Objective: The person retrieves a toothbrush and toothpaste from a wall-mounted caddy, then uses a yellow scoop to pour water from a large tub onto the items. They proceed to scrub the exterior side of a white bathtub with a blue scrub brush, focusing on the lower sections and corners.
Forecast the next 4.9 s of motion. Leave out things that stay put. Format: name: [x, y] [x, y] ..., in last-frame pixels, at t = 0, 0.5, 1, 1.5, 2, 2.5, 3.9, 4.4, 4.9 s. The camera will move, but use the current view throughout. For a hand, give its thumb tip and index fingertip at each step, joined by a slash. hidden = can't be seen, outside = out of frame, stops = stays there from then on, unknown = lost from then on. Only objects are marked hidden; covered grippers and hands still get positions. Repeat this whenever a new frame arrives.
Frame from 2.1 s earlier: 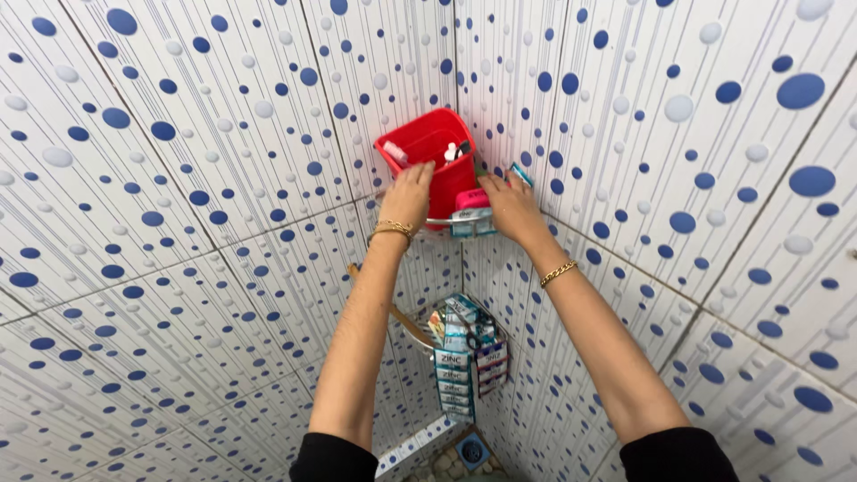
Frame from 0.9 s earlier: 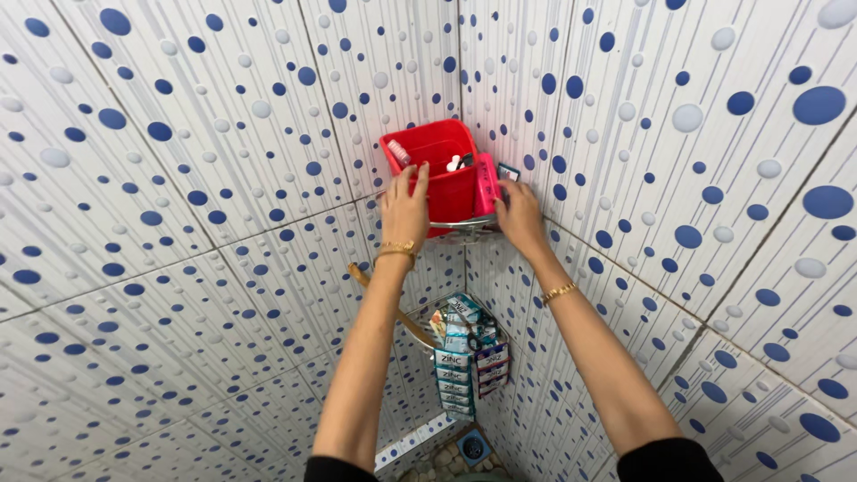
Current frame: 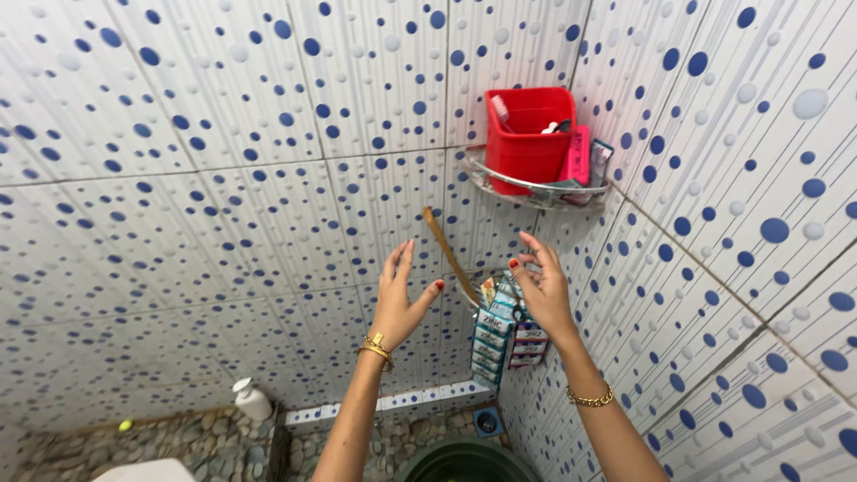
yellow water scoop: hidden outside outside outside outside outside outside outside [543, 476]
left hand: [440, 286]/[409, 241] [433, 336]/[392, 287] [446, 411]/[401, 347] [447, 473]/[402, 399] outside/[430, 443] outside/[369, 461] [458, 450]/[448, 429] [513, 472]/[515, 460] [493, 476]/[491, 464]
right hand: [513, 264]/[521, 236] [489, 323]/[486, 287] [540, 399]/[537, 357] [549, 449]/[541, 404] [578, 463]/[564, 457] [509, 448]/[498, 447] [490, 428]/[487, 419] [568, 396]/[586, 397] [576, 400]/[572, 401]

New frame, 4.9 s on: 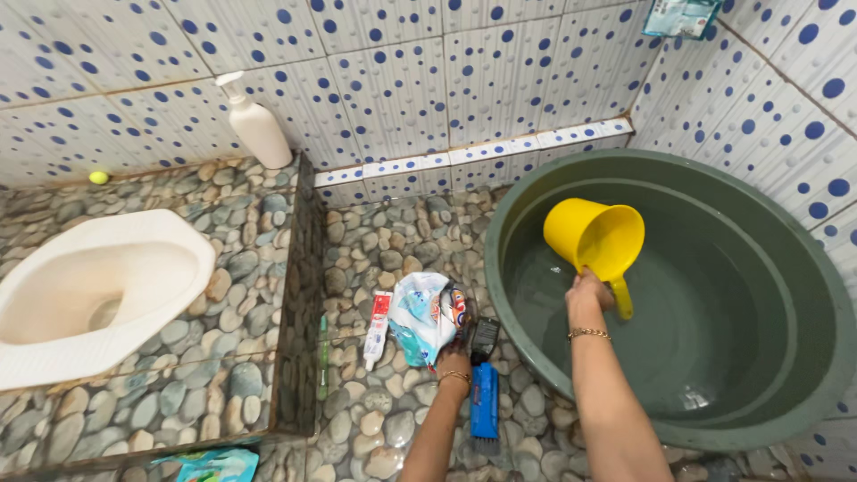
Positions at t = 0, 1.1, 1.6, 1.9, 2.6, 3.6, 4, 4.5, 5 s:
yellow water scoop: [596, 238] [551, 256] [577, 217] [458, 219] [387, 317] [403, 307] stops
dark green face wash tube: [483, 337] hidden [416, 339] [390, 361] hidden [406, 371] [405, 375] [408, 385] [402, 381]
left hand: [464, 350]/[464, 337] [496, 342]/[476, 330] [425, 357]/[427, 357] [381, 351]/[389, 354] [382, 361]/[377, 354] [398, 350]/[406, 344] [398, 355]/[397, 348] [385, 356]/[381, 349] [384, 352]/[399, 349]
right hand: [597, 258]/[591, 260] [546, 278]/[545, 273] [556, 249]/[550, 235] [451, 259]/[437, 251] [391, 350]/[384, 343] [404, 341]/[400, 335] [405, 340]/[402, 338] [402, 339]/[399, 336] [399, 342]/[394, 338]

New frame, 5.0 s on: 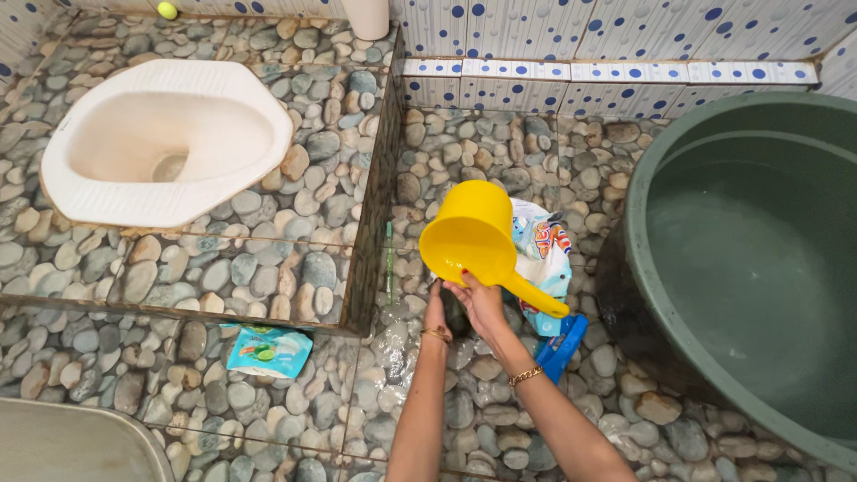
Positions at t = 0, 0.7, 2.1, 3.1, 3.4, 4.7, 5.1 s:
yellow water scoop: [470, 237] [475, 228] [448, 216] [797, 179] [691, 221] [456, 225] [558, 139]
dark green face wash tube: [454, 313] [460, 311] [393, 293] [428, 297] [426, 322] [455, 308] [451, 291]
red and white toothpaste tube: [455, 270] [455, 270] [455, 270] [451, 299] [463, 287] hidden [491, 256]
green toothbrush: [388, 262] [388, 262] [395, 275] [440, 271] [427, 269] hidden [464, 223]
left hand: [439, 280]/[454, 279] [450, 285]/[457, 281] [397, 304]/[378, 283] [437, 313]/[420, 295] [433, 305]/[442, 300] [456, 267]/[461, 265] [472, 272]/[468, 260]
right hand: [466, 272]/[460, 268] [470, 269]/[468, 263] [460, 263]/[454, 259] [733, 223]/[740, 209] [670, 259]/[739, 238] [463, 259]/[463, 252] [531, 200]/[520, 194]

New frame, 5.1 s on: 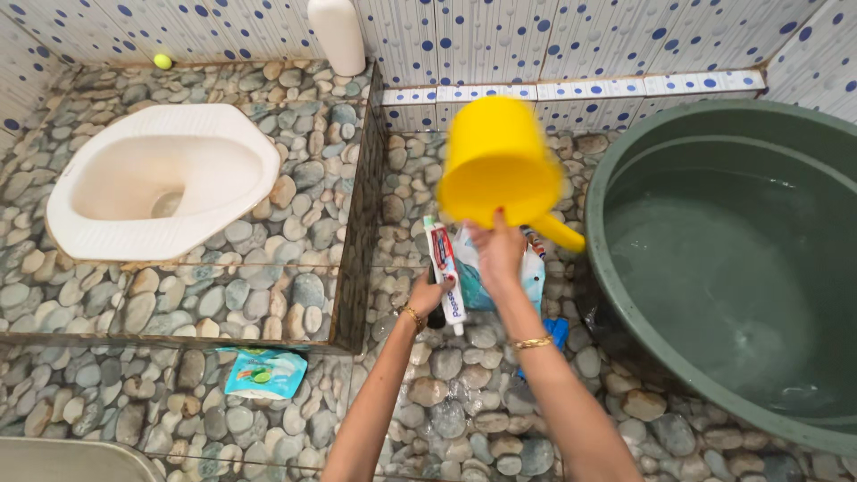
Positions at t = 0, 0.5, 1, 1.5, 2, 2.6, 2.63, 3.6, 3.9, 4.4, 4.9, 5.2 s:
yellow water scoop: [499, 163] [721, 251] stops
dark green face wash tube: [434, 303] [422, 269] [392, 220] [279, 197] outside outside outside outside outside hidden hidden hidden
red and white toothpaste tube: [446, 274] [430, 241] [384, 149] [207, 54] outside outside outside outside outside outside hidden hidden
green toothbrush: [431, 241] [405, 198] [354, 96] outside outside outside outside hidden hidden hidden hidden hidden
left hand: [452, 283]/[449, 271] [440, 250]/[435, 244] [404, 182]/[399, 175] [247, 114]/[240, 105] outside outside outside unknown
right hand: [498, 213]/[488, 208] [642, 203]/[629, 192] [405, 223]/[400, 178] [253, 156]/[249, 129] outside outside outside outside unknown

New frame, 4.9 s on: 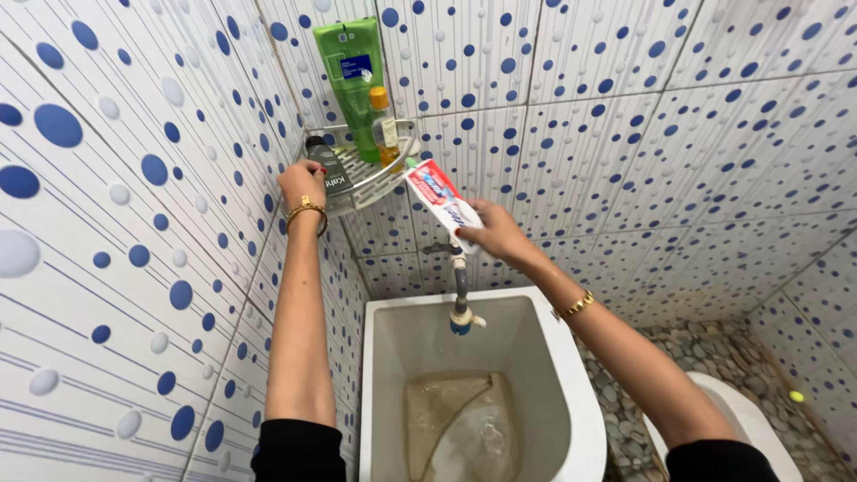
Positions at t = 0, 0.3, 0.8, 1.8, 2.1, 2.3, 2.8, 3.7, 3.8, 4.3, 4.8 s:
dark green face wash tube: [328, 166] [313, 192] [303, 205] [323, 206] [323, 206] [323, 206] hidden hidden hidden hidden hidden
red and white toothpaste tube: [443, 199] [364, 188] [315, 183] [347, 181] [347, 181] [347, 181] hidden hidden hidden hidden hidden
green toothbrush: [414, 165] [312, 170] hidden hidden hidden hidden hidden hidden hidden hidden hidden
left hand: [321, 172]/[318, 169] [314, 196]/[307, 191] [314, 208]/[298, 196] [392, 255]/[361, 227] [611, 359]/[572, 268] [726, 446]/[699, 345] outside outside outside outside outside
right hand: [457, 233]/[460, 209] [381, 201]/[385, 184] [315, 179]/[320, 176] [438, 238]/[429, 212] [615, 328]/[619, 282] [714, 403]/[716, 359] outside unknown

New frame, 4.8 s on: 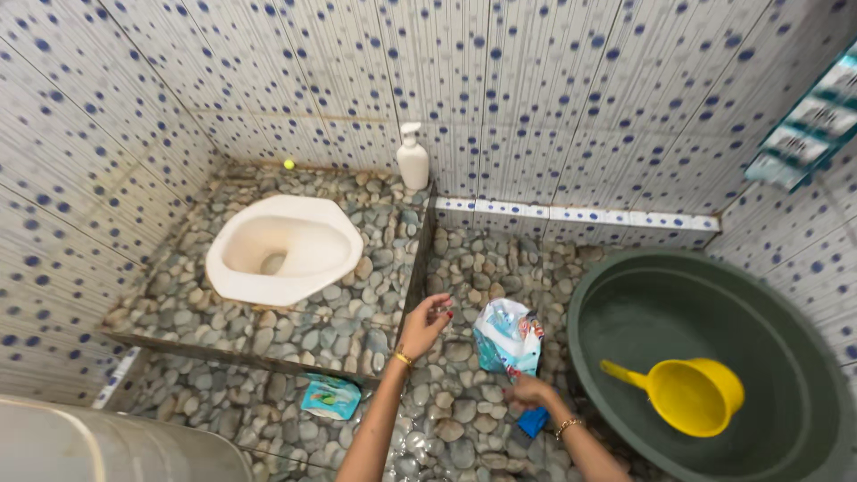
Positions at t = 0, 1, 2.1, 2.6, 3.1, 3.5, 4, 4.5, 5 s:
blue scrub brush: [533, 420] [439, 406] [334, 450] [205, 457] [188, 470] [182, 411] [193, 463] [179, 424] outside
left hand: [447, 316]/[446, 297] [405, 387]/[405, 372] [90, 442]/[11, 460] [107, 452]/outside [88, 455]/outside [82, 453]/[23, 479] [81, 457]/[26, 477] [83, 453]/[31, 474] outside
right hand: [495, 390]/[503, 401] [429, 395]/[442, 378] [329, 443]/[331, 414] [209, 440]/[215, 415] [208, 462]/[194, 429] [190, 407]/[183, 378] [212, 461]/[200, 427] [187, 419]/[187, 389] outside

